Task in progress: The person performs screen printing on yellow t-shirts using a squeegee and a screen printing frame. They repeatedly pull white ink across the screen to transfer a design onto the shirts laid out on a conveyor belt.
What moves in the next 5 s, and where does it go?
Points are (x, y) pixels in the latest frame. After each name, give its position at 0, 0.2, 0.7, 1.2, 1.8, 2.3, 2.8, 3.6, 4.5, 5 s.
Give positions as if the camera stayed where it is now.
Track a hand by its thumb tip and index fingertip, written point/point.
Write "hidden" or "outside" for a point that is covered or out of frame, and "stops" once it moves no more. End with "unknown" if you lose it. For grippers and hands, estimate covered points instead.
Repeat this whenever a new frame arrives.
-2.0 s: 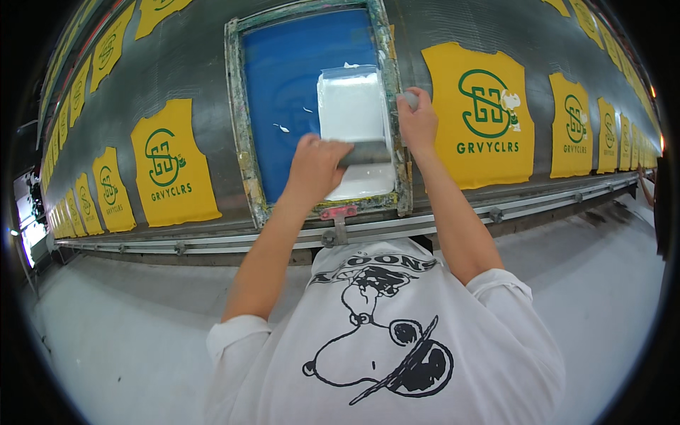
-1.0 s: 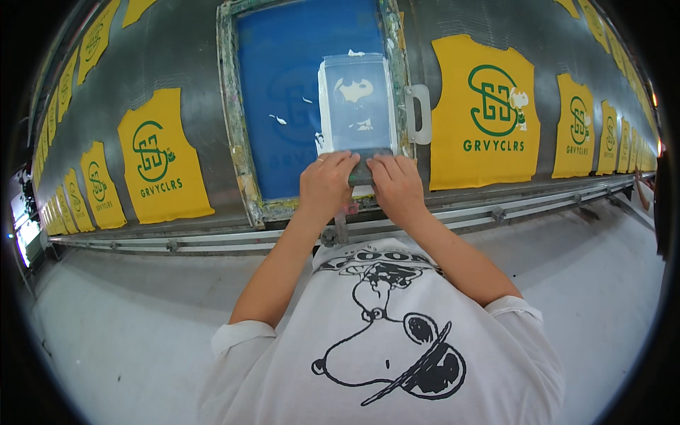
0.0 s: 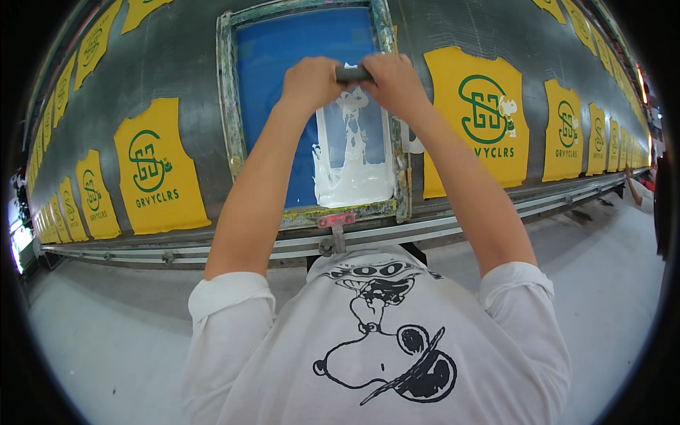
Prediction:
screen printing frame with blue mesh: (311, 108) (311, 108) (314, 107) (308, 110) (166, 151) (161, 151) (150, 158) (150, 158) (150, 158) (154, 154)
squeegee with dark gray handle: (352, 74) (354, 104) (354, 117) (353, 177) (202, 216) (166, 170) (161, 128) (160, 122) (174, 158) (169, 149)
left hand: (350, 92)/(340, 85) (345, 112)/(344, 101) (348, 133)/(344, 118) (343, 197)/(355, 172) (203, 239)/(197, 214) (159, 181)/(163, 166) (162, 135)/(165, 126) (163, 135)/(163, 131) (171, 162)/(171, 151) (165, 162)/(166, 153)
right hand: (360, 88)/(365, 78) (366, 111)/(366, 101) (404, 111)/(415, 101) (406, 94)/(412, 89) (219, 131)/(229, 119) (203, 141)/(216, 127) (161, 135)/(163, 115) (169, 130)/(165, 123) (179, 160)/(176, 153) (206, 136)/(217, 125)

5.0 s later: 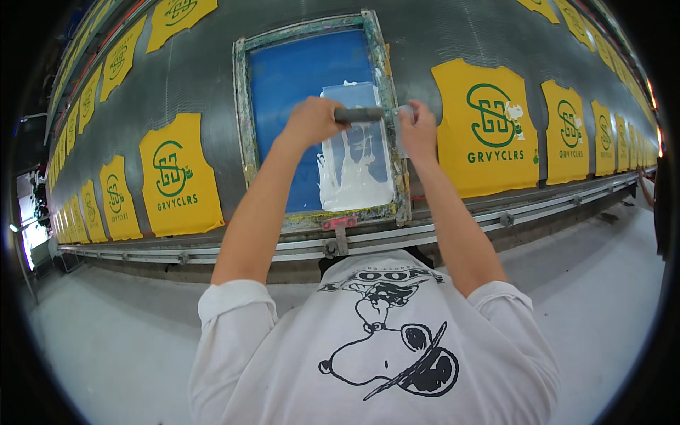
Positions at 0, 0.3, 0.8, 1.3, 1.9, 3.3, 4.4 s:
screen printing frame with blue mesh: (318, 119) (316, 117) (281, 128) (178, 160) (181, 159) (175, 162) (175, 162)
squeegee with dark gray handle: (353, 115) (348, 112) (334, 193) (207, 218) (188, 136) (184, 155) (198, 197)
left hand: (346, 127)/(343, 119) (332, 124)/(343, 108) (321, 217)/(326, 187) (203, 235)/(203, 214) (183, 146)/(187, 135) (186, 162)/(185, 158) (196, 201)/(196, 190)
right hand: (403, 109)/(409, 103) (402, 108)/(404, 103) (375, 92)/(383, 84) (227, 143)/(235, 132) (221, 148)/(231, 136) (191, 159)/(188, 153) (203, 200)/(201, 196)

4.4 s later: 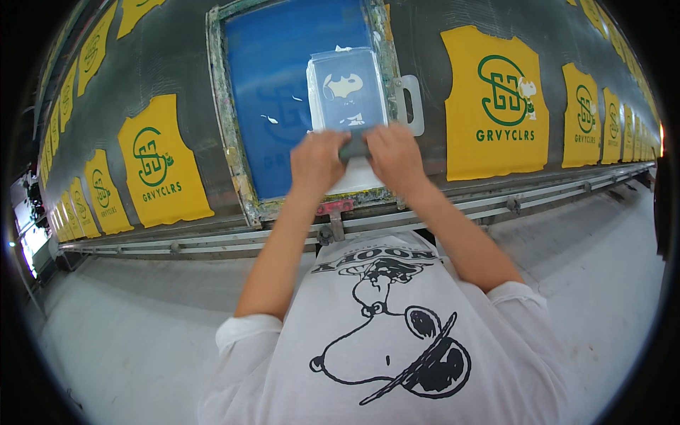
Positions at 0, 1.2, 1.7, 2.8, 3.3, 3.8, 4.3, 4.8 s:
screen printing frame with blue mesh: (306, 96) (294, 98) (170, 143) (155, 149) stops
squeegee with dark gray handle: (355, 146) (358, 174) (210, 196) (161, 119) (188, 198) (182, 147) (166, 112) (189, 202)
left hand: (341, 152)/(346, 135) (342, 195)/(352, 168) (206, 217)/(203, 192) (166, 126)/(165, 114) (187, 205)/(186, 191) (182, 154)/(180, 142) (169, 122)/(167, 117) (191, 209)/(186, 194)
right hand: (370, 149)/(372, 144) (409, 61)/(415, 55) (225, 113)/(235, 103) (158, 125)/(159, 110) (194, 198)/(188, 191) (189, 148)/(186, 146) (172, 115)/(169, 107) (190, 214)/(189, 200)

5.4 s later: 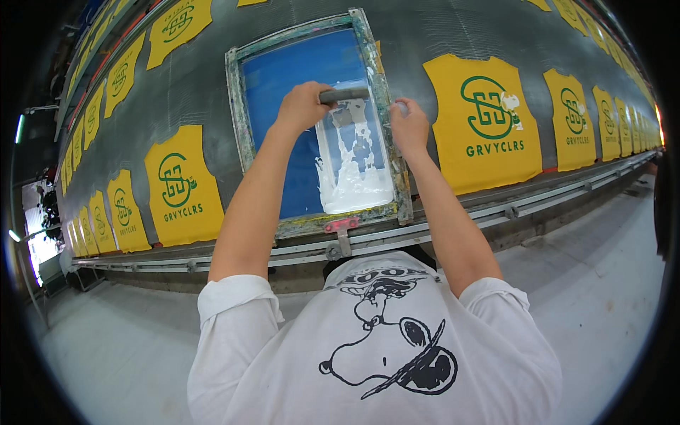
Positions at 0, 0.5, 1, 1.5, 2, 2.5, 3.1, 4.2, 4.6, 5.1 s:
screen printing frame with blue mesh: (314, 123) (305, 126) (199, 165) (188, 170) (185, 172) (185, 172) (185, 172) (185, 172) (202, 166) (189, 169)
squeegee with dark gray handle: (339, 96) (357, 194) (232, 216) (208, 221) (197, 178) (205, 184) (199, 146) (212, 232) (201, 156) (215, 221)
left hand: (334, 107)/(334, 96) (343, 210)/(353, 187) (224, 232)/(228, 212) (203, 233)/(199, 215) (194, 186)/(192, 179) (202, 190)/(201, 179) (200, 154)/(198, 147) (212, 238)/(208, 227) (200, 164)/(198, 158) (214, 234)/(209, 220)
right hand: (393, 104)/(398, 100) (397, 91)/(404, 87) (251, 140)/(259, 130) (227, 157)/(238, 147) (222, 153)/(234, 141) (213, 188)/(209, 181) (205, 151)/(203, 143) (220, 233)/(214, 225) (239, 147)/(250, 145) (233, 144)/(245, 139)

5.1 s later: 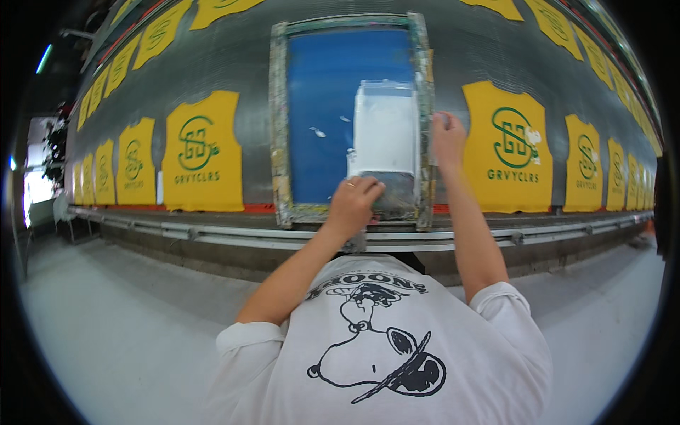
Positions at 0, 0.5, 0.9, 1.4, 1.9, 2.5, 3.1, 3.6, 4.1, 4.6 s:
screen printing frame with blue mesh: (351, 119) (269, 127) (205, 138) (206, 137) (203, 138) (203, 138) (203, 138) (203, 138) (215, 135) (202, 137)
squeegee with dark gray handle: (385, 190) (299, 194) (223, 198) (221, 120) (221, 121) (218, 106) (218, 126) (220, 194) (223, 116) (219, 190)
left hand: (371, 206)/(381, 187) (283, 206)/(291, 187) (219, 212)/(218, 196) (214, 126)/(215, 117) (219, 124)/(220, 117) (219, 116)/(217, 111) (217, 135)/(216, 130) (216, 197)/(217, 187) (218, 125)/(220, 117) (215, 205)/(216, 187)
right hand: (436, 114)/(439, 114) (348, 104)/(357, 104) (258, 124)/(268, 118) (252, 129)/(264, 123) (224, 125)/(224, 114) (224, 112)/(222, 104) (225, 133)/(224, 123) (224, 201)/(221, 193) (257, 127)/(268, 117) (254, 121)/(264, 113)

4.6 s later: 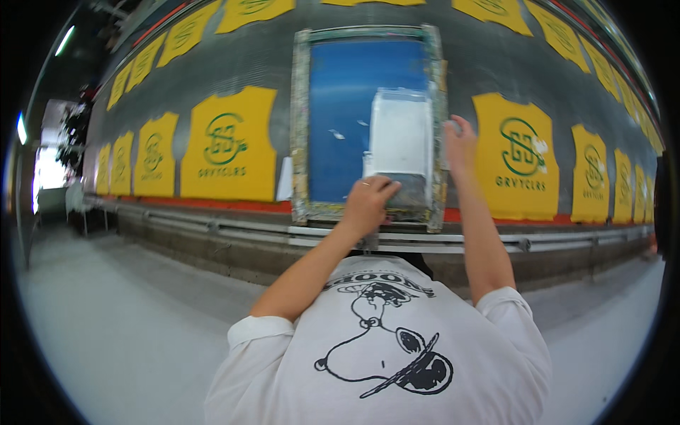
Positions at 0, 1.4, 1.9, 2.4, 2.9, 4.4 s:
screen printing frame with blue mesh: (368, 125) (237, 139) (232, 139) (232, 139) (232, 139) (242, 139)
squeegee with dark gray handle: (397, 190) (254, 114) (254, 116) (250, 154) (250, 186) (257, 134)
left hand: (382, 207)/(399, 186) (248, 121)/(251, 116) (252, 123)/(254, 117) (247, 161)/(249, 154) (247, 185)/(250, 176) (248, 144)/(256, 130)
right hand: (449, 124)/(453, 119) (287, 136)/(301, 127) (257, 122)/(260, 114) (255, 158)/(256, 150) (257, 190)/(255, 183) (298, 128)/(307, 125)

